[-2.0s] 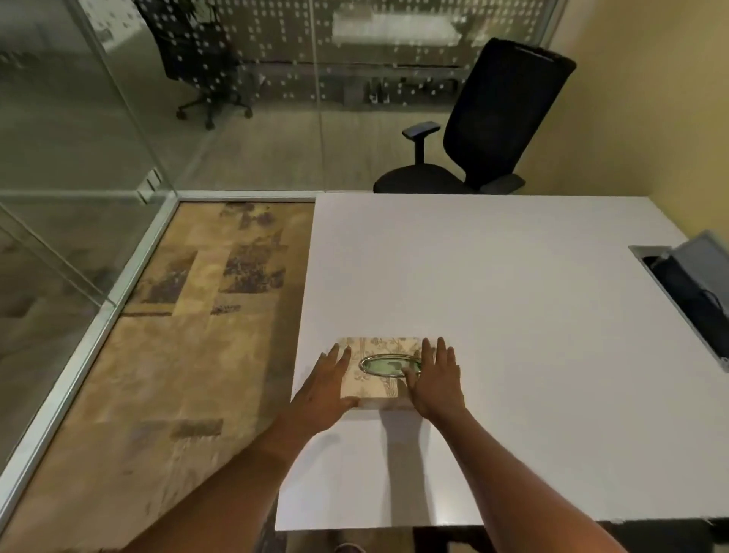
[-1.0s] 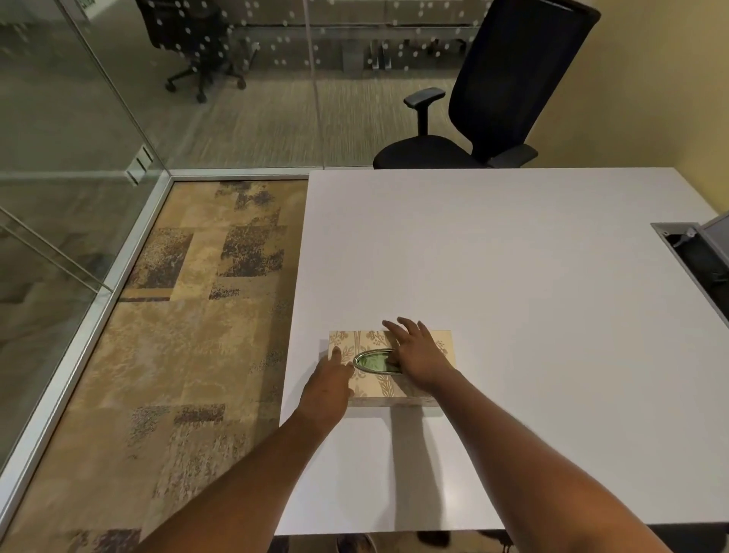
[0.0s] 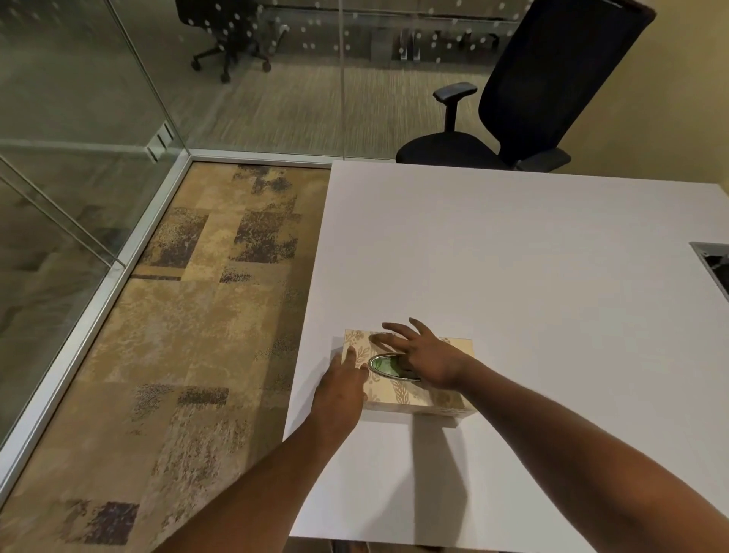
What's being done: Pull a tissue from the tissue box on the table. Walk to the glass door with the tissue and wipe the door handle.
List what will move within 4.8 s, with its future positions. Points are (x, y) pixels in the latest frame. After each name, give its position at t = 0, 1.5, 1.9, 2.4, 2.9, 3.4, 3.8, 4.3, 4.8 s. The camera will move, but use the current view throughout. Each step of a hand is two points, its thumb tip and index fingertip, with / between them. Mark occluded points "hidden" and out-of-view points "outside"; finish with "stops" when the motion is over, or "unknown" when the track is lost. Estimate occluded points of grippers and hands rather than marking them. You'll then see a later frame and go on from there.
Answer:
white paper tissue: hidden hidden hidden hidden (413, 361) (425, 344) (419, 363) (421, 359) (375, 335)
left hand: (361, 384)/(362, 356) (364, 385)/(366, 360) (362, 383)/(367, 362) (359, 383)/(366, 366) (359, 383)/(367, 367) (359, 382)/(366, 367) (405, 364)/(407, 327) (411, 342)/(406, 344) (351, 319)/(356, 321)
right hand: (397, 363)/(400, 368) (403, 375)/(405, 373) (410, 370)/(412, 375) (430, 364)/(416, 366) (429, 353)/(421, 358) (438, 335)/(435, 342) (431, 353)/(428, 357) (434, 340)/(424, 347) (390, 303)/(383, 321)

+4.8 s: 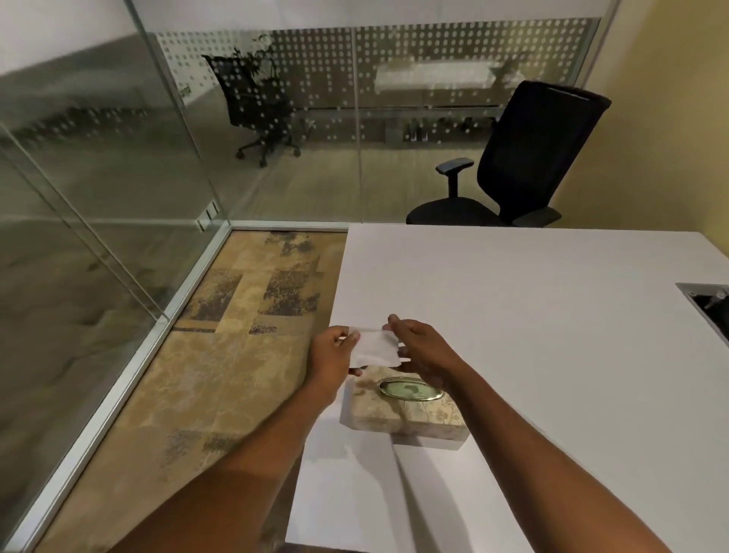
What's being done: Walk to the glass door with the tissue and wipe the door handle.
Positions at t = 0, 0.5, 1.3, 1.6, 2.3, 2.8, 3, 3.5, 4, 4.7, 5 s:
white paper tissue: (375, 348) (317, 349) (103, 399) outside outside outside outside outside outside outside outside
left hand: (356, 335)/(360, 337) (301, 348)/(301, 341) (91, 416)/(79, 403) outside outside outside outside unknown
right hand: (386, 321)/(381, 337) (332, 346)/(329, 338) (118, 387)/(119, 381) outside outside outside outside outside outside outside outside

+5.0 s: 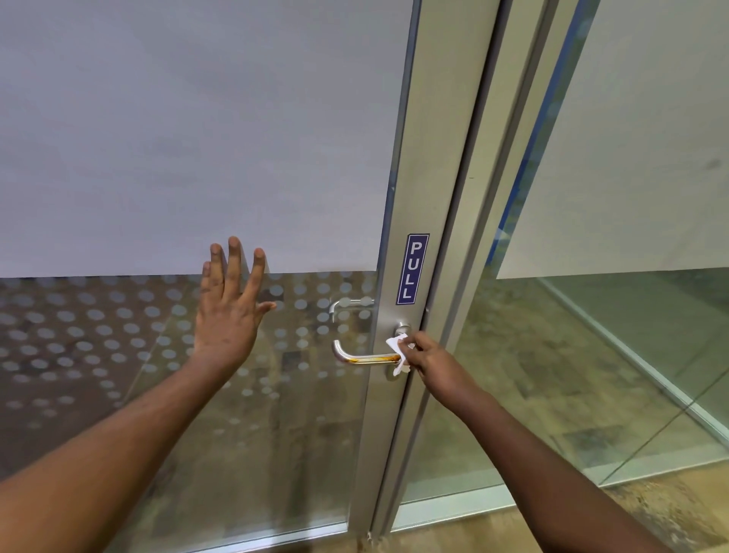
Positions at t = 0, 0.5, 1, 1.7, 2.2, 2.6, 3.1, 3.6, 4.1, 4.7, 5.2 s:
white paper tissue: (399, 353) (394, 356) (372, 358) (342, 347) (337, 345) (352, 350) (389, 351) (399, 355) (404, 353) (373, 366) hidden
right hand: (399, 351)/(395, 354) (387, 362)/(384, 360) (385, 371)/(372, 345) (350, 379)/(339, 351) (343, 384)/(328, 356) (360, 373)/(343, 356) (401, 363)/(384, 349) (417, 365)/(399, 337) (420, 356)/(398, 337) (384, 378)/(373, 352) (361, 373)/(348, 340)

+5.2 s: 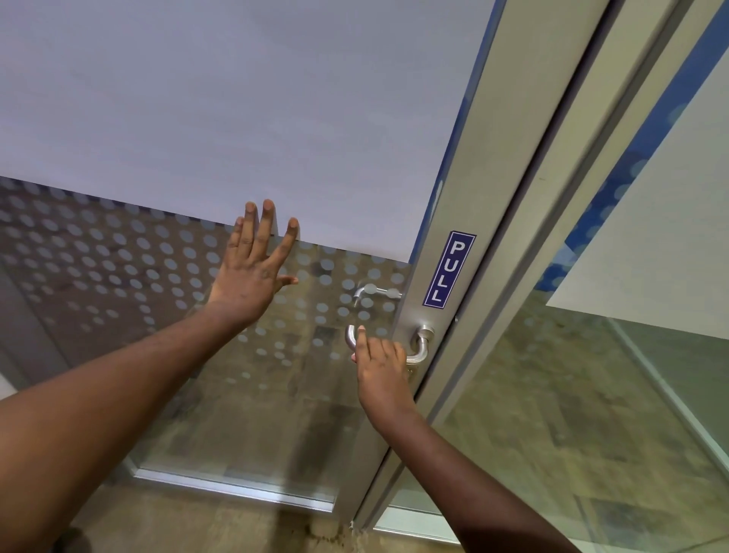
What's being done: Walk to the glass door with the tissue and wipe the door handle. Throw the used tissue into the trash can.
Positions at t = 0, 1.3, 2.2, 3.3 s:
white paper tissue: hidden (339, 317) (295, 325) (36, 439)
left hand: (294, 276)/(288, 216) (308, 310)/(316, 315) (290, 315)/(298, 329) (15, 454)/(27, 437)
right hand: (368, 366)/(363, 328) (352, 303)/(336, 300) (289, 311)/(291, 317) (57, 431)/(45, 424)

